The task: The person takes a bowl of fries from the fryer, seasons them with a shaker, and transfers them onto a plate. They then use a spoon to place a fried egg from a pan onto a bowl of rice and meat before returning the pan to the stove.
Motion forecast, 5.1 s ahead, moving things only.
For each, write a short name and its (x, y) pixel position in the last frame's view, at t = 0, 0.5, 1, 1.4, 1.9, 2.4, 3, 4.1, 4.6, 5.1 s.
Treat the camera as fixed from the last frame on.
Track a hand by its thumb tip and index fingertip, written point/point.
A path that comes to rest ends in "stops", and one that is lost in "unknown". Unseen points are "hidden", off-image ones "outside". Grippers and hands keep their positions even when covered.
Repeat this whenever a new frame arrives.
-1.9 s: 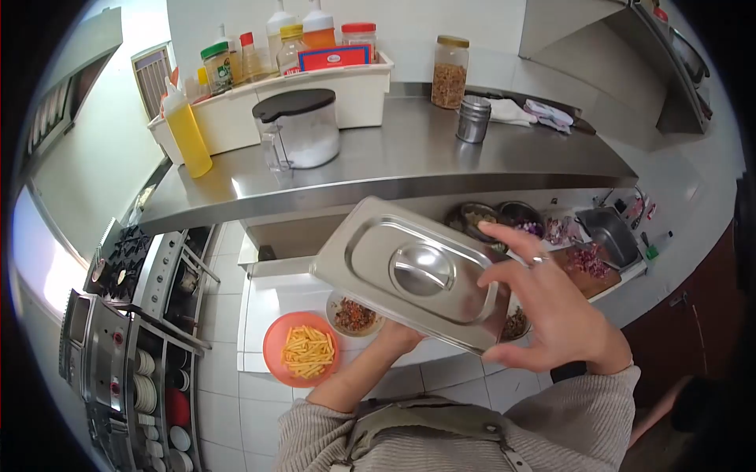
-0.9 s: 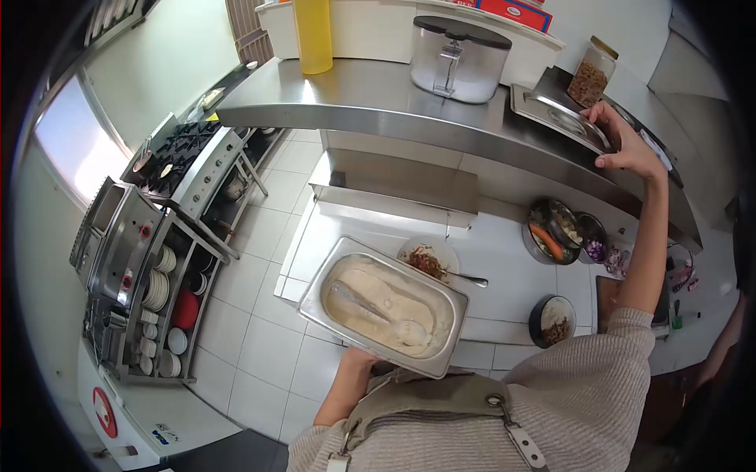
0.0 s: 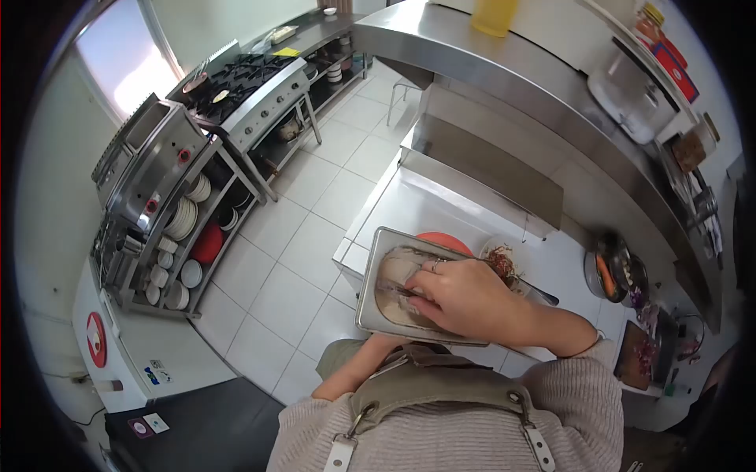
steel pan lid: (685, 189) (685, 189) (685, 189) (685, 189) (685, 189) (685, 189) (685, 189) (685, 189) (685, 189) (659, 277)
steel pan of seasoning powder: (413, 287) (419, 290) (422, 295) (427, 297) (407, 294) (381, 287) (306, 283) (388, 306) (385, 283) (497, 287)
metal seasoning spoon: (402, 290) (477, 269) (442, 274) (442, 271) (460, 268) (471, 260) (481, 262) (377, 295) (383, 286) (383, 286)
left hand: (430, 304)/(421, 267) (426, 301)/(414, 264) (424, 306)/(411, 270) (429, 313)/(416, 276) (416, 311)/(404, 276) (395, 303)/(381, 275) (342, 300)/(312, 270) (425, 317)/(422, 276) (435, 314)/(437, 276) (521, 317)/(533, 285)
right hand: (418, 303)/(420, 289) (461, 275)/(464, 263) (442, 275)/(443, 265) (447, 267)/(451, 266) (473, 261)/(480, 262) (489, 255)/(496, 260) (497, 261)/(498, 263) (422, 303)/(420, 294) (697, 238)/(707, 214) (670, 342)/(680, 338)

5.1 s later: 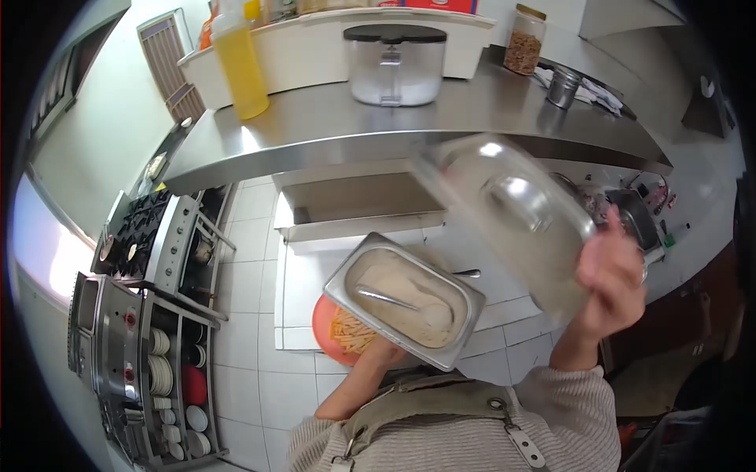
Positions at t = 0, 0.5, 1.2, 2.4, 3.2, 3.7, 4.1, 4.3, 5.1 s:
steel pan lid: (514, 210) (523, 264) (578, 116) (531, 63) stops
steel pan of seasoning powder: (404, 300) (503, 281) (565, 137) (523, 80) stops
orange plastic bowl: (339, 328) (339, 328) (339, 328) (339, 328) (502, 331) (568, 337) (583, 354) (605, 359) (594, 377)
portion of french fries: (350, 332) (350, 332) (350, 332) (350, 332) (497, 329) (562, 338) (578, 356) (605, 356) (591, 374)
left hand: (423, 320)/(429, 282) (521, 310)/(530, 278) (597, 207)/(605, 196) (329, 350)/(317, 351) (488, 324)/(489, 291) (577, 316)/(579, 297) (592, 332)/(595, 317) (610, 335)/(617, 318) (605, 354)/(612, 341)
right hand: (574, 261)/(575, 257) (565, 320)/(564, 308) (625, 167)/(630, 157) (676, 401)/(676, 393) (559, 338)/(558, 318) (600, 359)/(602, 345) (610, 377)/(614, 364) (623, 385)/(632, 374) (610, 402)/(621, 393)

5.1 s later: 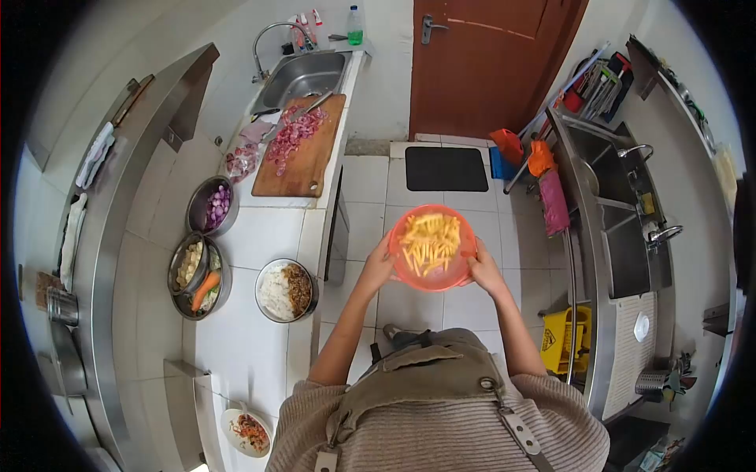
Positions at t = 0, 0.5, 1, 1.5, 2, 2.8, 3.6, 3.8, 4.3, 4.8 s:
orange plastic bowl: (432, 248) (426, 269) (409, 272) (404, 389) outside outside outside hidden hidden hidden
portion of french fries: (430, 241) (424, 264) (403, 253) (392, 374) outside outside outside hidden hidden outside
left hand: (399, 253)/(390, 228) (392, 279)/(382, 256) (378, 307)/(357, 282) (397, 440)/(374, 428) outside outside unknown
right hand: (474, 257)/(473, 231) (465, 274)/(461, 249) (458, 271)/(449, 245) (449, 389)/(431, 372) outside outside unknown

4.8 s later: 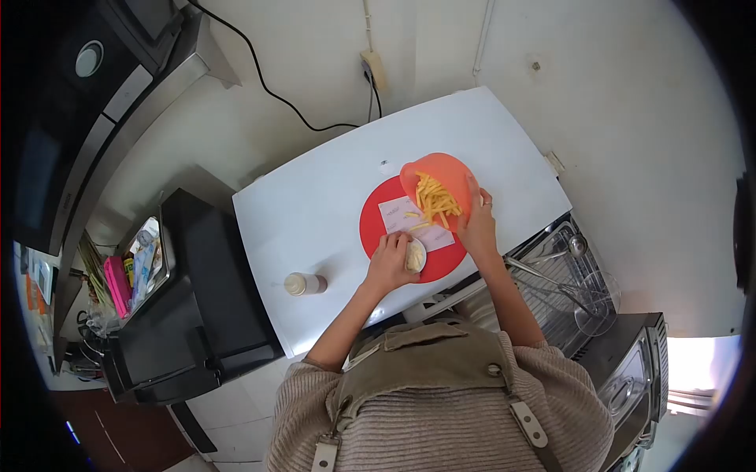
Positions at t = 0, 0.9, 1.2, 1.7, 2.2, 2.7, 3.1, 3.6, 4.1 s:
orange plastic bowl: (438, 191) (435, 176) (442, 166) (490, 175) (501, 225) (472, 378) (419, 471) outside outside
portion of french fries: (435, 199) (425, 216) stops
red plate with paper liner: (413, 229) (413, 229) (413, 229) (413, 229) (415, 227) (422, 235) (422, 234) (411, 364) (389, 459)
white dish of ketchup and mayonnaise: (410, 254) (406, 254) (403, 252) outside stops
left hand: (414, 274)/(408, 239) (412, 274)/(404, 242) (410, 264)/(396, 236) (390, 245)/(378, 218) (368, 256)/(370, 247) (413, 286)/(421, 279) (423, 268)/(420, 262) (401, 391)/(405, 384) (349, 454)/(355, 449)
right hand: (466, 215)/(474, 175) (465, 211)/(461, 171) (472, 197)/(474, 160) (499, 209)/(522, 187) (517, 254)/(511, 244) (483, 419)/(497, 398) outside outside outside

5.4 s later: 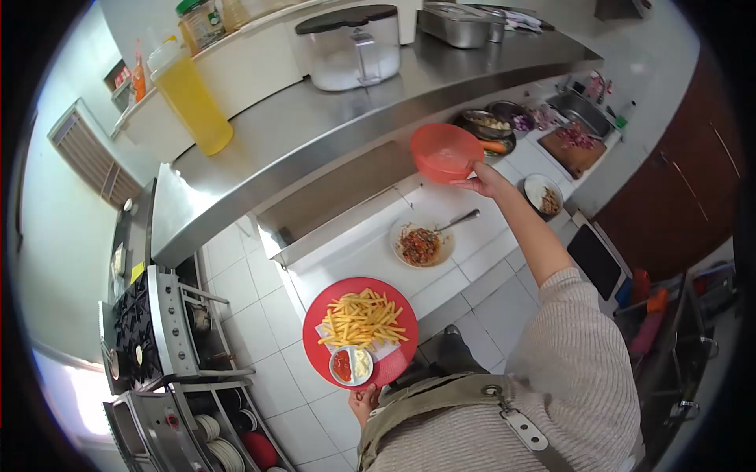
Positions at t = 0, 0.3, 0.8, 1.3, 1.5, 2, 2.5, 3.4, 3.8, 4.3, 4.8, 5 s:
red plate with paper liner: (360, 333) (360, 324) (364, 305) (356, 309) stops
green-lidded herb jar: (201, 24) (201, 24) (201, 24) (201, 24) (201, 24) (201, 24) (201, 24) (201, 24) (187, 17) hidden outside outside
left hand: (371, 385)/(365, 381) (380, 374)/(374, 373) (389, 356)/(379, 348) (342, 403)/(322, 402) (315, 416)/(294, 418) (323, 422)/(306, 428) (326, 443)/(309, 452) (84, 236)/(64, 217) (87, 56)/(93, 40) (208, 66)/(212, 61) (202, 60)/(210, 60) (203, 58)/(213, 55)
right hand: (469, 163)/(463, 162) (450, 154)/(446, 149) (449, 159)/(449, 157) (470, 136)/(474, 149) (472, 41)/(460, 50) outside (158, 43)/(166, 15) (197, 8)/outside outside unknown

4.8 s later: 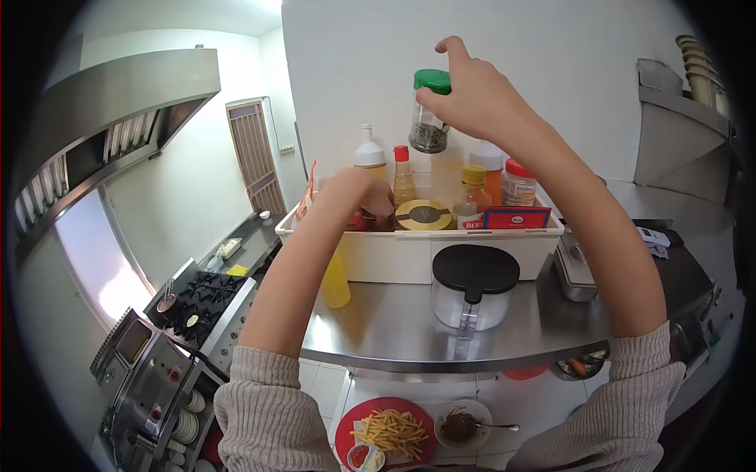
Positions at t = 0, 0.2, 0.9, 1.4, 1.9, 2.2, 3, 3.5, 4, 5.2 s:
green-lidded herb jar: (431, 111) (433, 120) (418, 184) (414, 191) (413, 190) (412, 180) (408, 181) (401, 285) (407, 282) (407, 282)
gold-lidded seasoning jar: (376, 219) (377, 220) (379, 218) (376, 210) (374, 206) (378, 209) (345, 172) (332, 306) (353, 427) (405, 422)
left hand: (374, 215)/(381, 208) (375, 214)/(385, 206) (376, 222)/(383, 200) (371, 217)/(379, 192) (371, 210)/(384, 185) (389, 204)/(381, 185) (345, 150)/(342, 130) (328, 303)/(332, 263) (345, 427)/(343, 404) (287, 451)/(290, 446)
right hand: (428, 97)/(451, 58) (430, 105)/(451, 68) (401, 160)/(411, 145) (394, 172)/(406, 154) (391, 163)/(407, 150) (391, 153)/(408, 142) (407, 153)/(425, 128) (393, 283)/(389, 254) (351, 451)/(351, 409) (413, 424)/(401, 410)

